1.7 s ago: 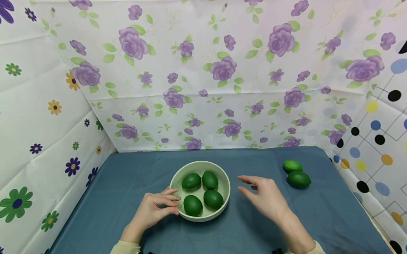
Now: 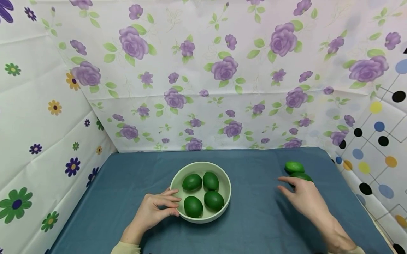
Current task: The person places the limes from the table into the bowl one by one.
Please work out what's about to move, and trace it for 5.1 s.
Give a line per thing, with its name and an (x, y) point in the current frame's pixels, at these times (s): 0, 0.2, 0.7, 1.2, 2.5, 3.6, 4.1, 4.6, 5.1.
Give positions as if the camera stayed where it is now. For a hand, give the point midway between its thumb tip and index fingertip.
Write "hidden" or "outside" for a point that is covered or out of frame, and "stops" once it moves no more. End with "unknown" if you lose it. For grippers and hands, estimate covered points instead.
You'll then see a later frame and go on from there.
dark green lime: (301, 178) (301, 178) (301, 178) (299, 181) (298, 182) (296, 183) stops
right hand: (272, 182) (276, 182) (290, 180) (291, 178) (292, 179) (289, 181) stops

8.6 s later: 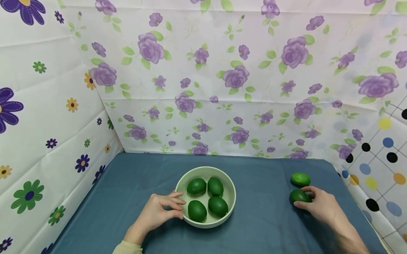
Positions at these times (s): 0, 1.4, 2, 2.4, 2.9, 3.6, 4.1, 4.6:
dark green lime: (300, 198) (281, 190) (271, 189) (260, 190) (253, 190) (239, 190) (224, 190) (212, 191)
right hand: (292, 194) (274, 185) (264, 185) (254, 187) (247, 186) (233, 185) (219, 186) (205, 188)

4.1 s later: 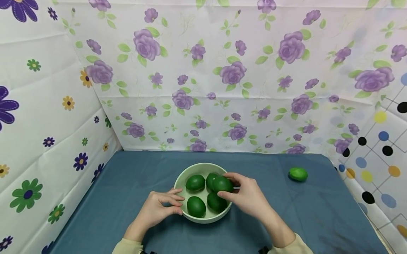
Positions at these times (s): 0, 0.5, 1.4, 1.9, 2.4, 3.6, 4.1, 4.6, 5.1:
dark green lime: (222, 186) (211, 187) (200, 190) (200, 191) stops
right hand: (217, 182) (204, 184) (194, 188) (199, 188) (200, 186) (210, 181) (218, 179) (223, 181) (249, 182)

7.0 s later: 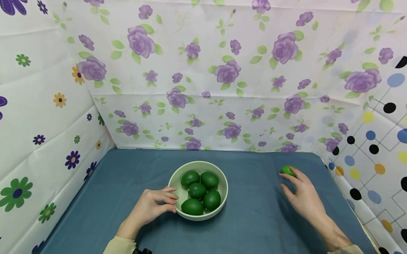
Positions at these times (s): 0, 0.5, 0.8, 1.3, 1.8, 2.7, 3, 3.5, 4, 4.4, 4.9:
right hand: (276, 179) (273, 178) (273, 178) (278, 173) (281, 173) stops

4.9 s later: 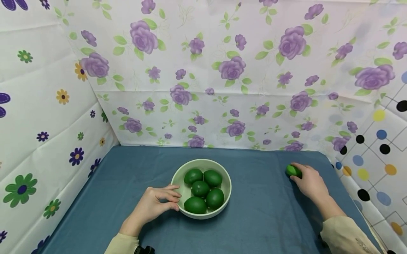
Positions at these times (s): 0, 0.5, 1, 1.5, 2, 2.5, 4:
bright green lime: (294, 171) (289, 168) (272, 169) (252, 172) (236, 172) (224, 174) (217, 181)
right hand: (286, 169) (280, 166) (264, 167) (245, 169) (230, 169) (218, 172) (210, 181)

